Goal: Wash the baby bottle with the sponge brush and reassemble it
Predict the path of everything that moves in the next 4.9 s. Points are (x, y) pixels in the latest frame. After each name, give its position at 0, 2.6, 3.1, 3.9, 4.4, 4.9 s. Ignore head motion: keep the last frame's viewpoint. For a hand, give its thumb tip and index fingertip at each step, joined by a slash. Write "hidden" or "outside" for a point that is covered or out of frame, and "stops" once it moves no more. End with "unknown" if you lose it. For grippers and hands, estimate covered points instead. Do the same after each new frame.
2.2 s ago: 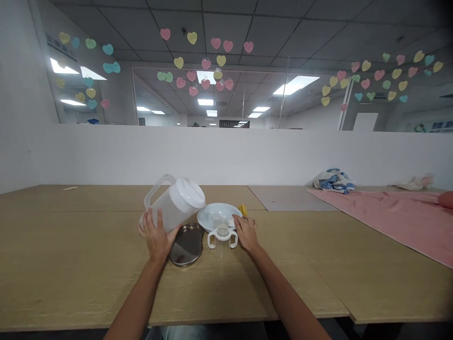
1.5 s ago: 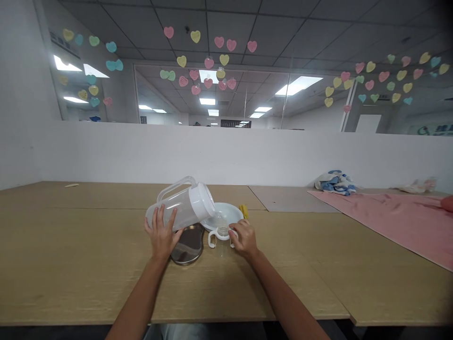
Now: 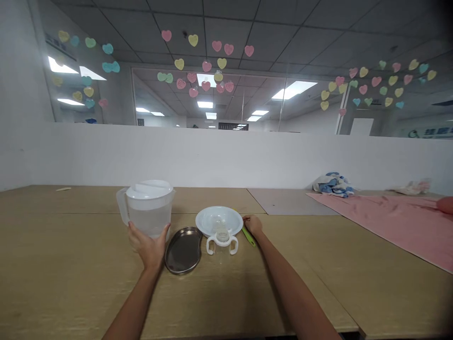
yellow sponge brush with green handle: (246, 231) hidden (242, 224) (242, 209) stops
right hand: (248, 223)/(243, 221) (246, 218)/(242, 217) (247, 236)/(248, 235) (250, 221)/(249, 223) stops

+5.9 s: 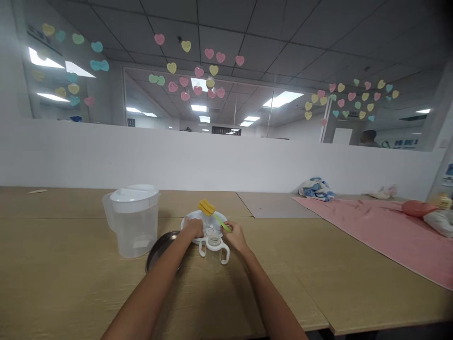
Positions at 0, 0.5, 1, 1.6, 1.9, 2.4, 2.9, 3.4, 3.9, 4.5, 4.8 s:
yellow sponge brush with green handle: (215, 215) (218, 213) (221, 213) (229, 204) (224, 207) (220, 211) (211, 218) (216, 214) (218, 213) (219, 215) (212, 222)
clear straw with white weight: hidden hidden (203, 218) (203, 212) (206, 214) (200, 209) (189, 205) (171, 242) (162, 266) stops
left hand: (204, 231)/(201, 226) (204, 220)/(201, 216) (208, 212)/(212, 217) (209, 207)/(209, 210) (212, 205)/(211, 211) (208, 200)/(207, 204) (194, 197)/(190, 199) (175, 229)/(175, 234) (193, 218)/(192, 220) (196, 215)/(196, 204) (188, 224)/(185, 210)
right hand: (222, 227)/(221, 228) (224, 226)/(222, 226) (228, 225)/(225, 223) (237, 215)/(232, 222) (233, 217)/(231, 224) (230, 218)/(230, 226) (224, 223)/(229, 233) (227, 221)/(230, 230) (229, 220)/(231, 230) (230, 221)/(232, 229) (224, 226)/(229, 235)

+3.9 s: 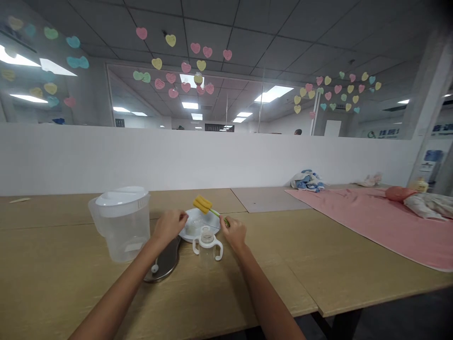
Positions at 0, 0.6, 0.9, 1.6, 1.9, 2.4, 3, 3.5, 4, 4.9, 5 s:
yellow sponge brush with green handle: (212, 211) (213, 212) (206, 219) (212, 211) (213, 212) (208, 217) (213, 213) (203, 221) (213, 210) (226, 197) (226, 197)
clear bottle cap: hidden (187, 213) (180, 219) (167, 229) (168, 236) hidden hidden hidden hidden hidden hidden
left hand: (187, 217)/(186, 219) (189, 214)/(189, 203) (181, 223)/(178, 209) (168, 227)/(170, 218) (171, 232)/(175, 228) (174, 238)/(174, 222) (189, 236)/(190, 232) stops
right hand: (222, 217)/(225, 226) (224, 217)/(227, 225) (218, 223)/(224, 231) (223, 218)/(227, 228) (223, 217)/(227, 228) (220, 221)/(221, 222) (223, 215)/(223, 215) (210, 228)/(215, 222) (219, 222)/(220, 224) (229, 213)/(227, 214) (228, 213)/(226, 215)

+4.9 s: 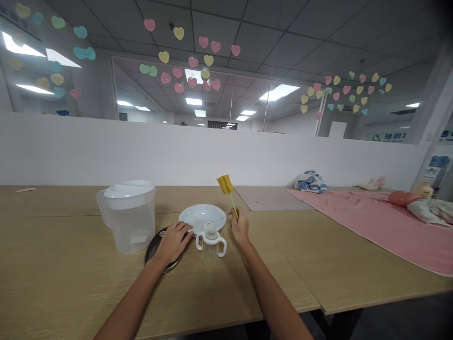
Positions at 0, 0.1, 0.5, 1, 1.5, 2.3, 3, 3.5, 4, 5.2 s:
yellow sponge brush with green handle: (230, 195) (230, 195) (229, 197) (231, 196) (220, 200) (224, 198) (227, 196) (233, 198) (229, 200) (207, 214)
clear silicone nipple: hidden hidden hidden hidden hidden hidden hidden (189, 225) (184, 218) (175, 228)
left hand: (192, 232)/(194, 230) (192, 232)/(194, 230) (192, 233)/(194, 229) (193, 234)/(195, 228) (192, 232)/(193, 227) (194, 232)/(197, 229) (197, 229)/(199, 229) (191, 225)/(194, 218) (186, 221)/(185, 221) (174, 229)/(175, 222)
right hand: (233, 210)/(230, 212) (232, 210)/(230, 212) (229, 209)/(229, 213) (232, 208)/(231, 213) (222, 214)/(222, 216) (223, 211)/(223, 214) (226, 209)/(226, 213) (230, 210)/(230, 213) (233, 212)/(230, 215) (220, 222)/(222, 229)

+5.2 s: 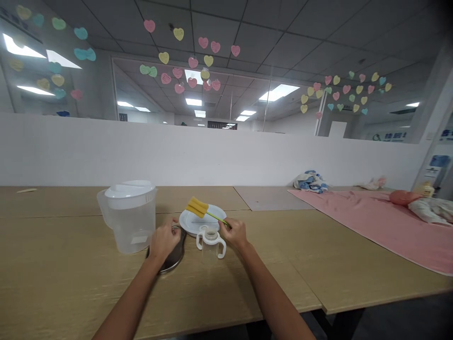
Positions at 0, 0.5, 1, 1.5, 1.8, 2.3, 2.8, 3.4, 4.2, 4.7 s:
yellow sponge brush with green handle: (207, 213) (208, 213) (215, 207) (217, 204) (207, 216) (222, 203) (222, 203) (221, 203) (212, 214) (204, 222)
clear baby bottle with white handles: (211, 244) (211, 244) (211, 244) (211, 244) (211, 244) (211, 244) (211, 244) (211, 244) (184, 226) (171, 231)
white bottle collar ring: hidden hidden hidden (195, 225) (182, 215) (171, 237) (174, 236) (172, 245) stops
left hand: (174, 228)/(176, 222) (185, 228)/(187, 222) (199, 225)/(204, 226) (199, 228)/(199, 222) (183, 217)/(182, 211) (173, 233)/(175, 229) (177, 235)/(180, 227) (206, 249)/(209, 226) (189, 230)/(180, 216) (179, 229)/(180, 216)
right hand: (220, 222)/(223, 229) (222, 222)/(225, 228) (229, 219)/(228, 223) (229, 218)/(229, 219) (226, 221)/(224, 226) (233, 215)/(231, 219) (233, 214)/(230, 219) (232, 215)/(229, 219) (226, 217)/(224, 220) (222, 220)/(220, 221)

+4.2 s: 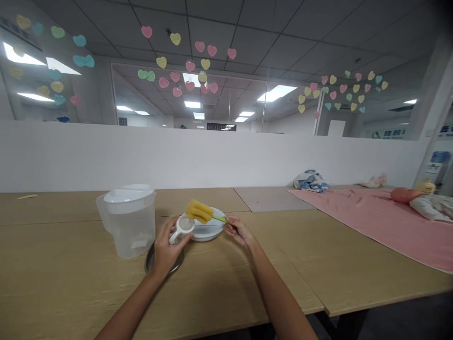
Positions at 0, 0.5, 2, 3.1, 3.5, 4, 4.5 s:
yellow sponge brush with green handle: (212, 216) (204, 225) (234, 213) (223, 232) stops
clear baby bottle with white handles: (183, 230) (171, 234) (177, 228) (203, 250) stops
left hand: (189, 233)/(179, 219) (179, 233)/(179, 219) (183, 231)/(165, 215) (188, 235)/(186, 223) (171, 234)/(167, 243) (175, 233)/(167, 247) (170, 230)/(167, 234)
right hand: (226, 220)/(224, 222) (221, 222)/(220, 223) (248, 219)/(247, 218) (230, 219)/(226, 224) (221, 220)/(219, 227) (220, 224)/(220, 229) (219, 229)/(220, 233)

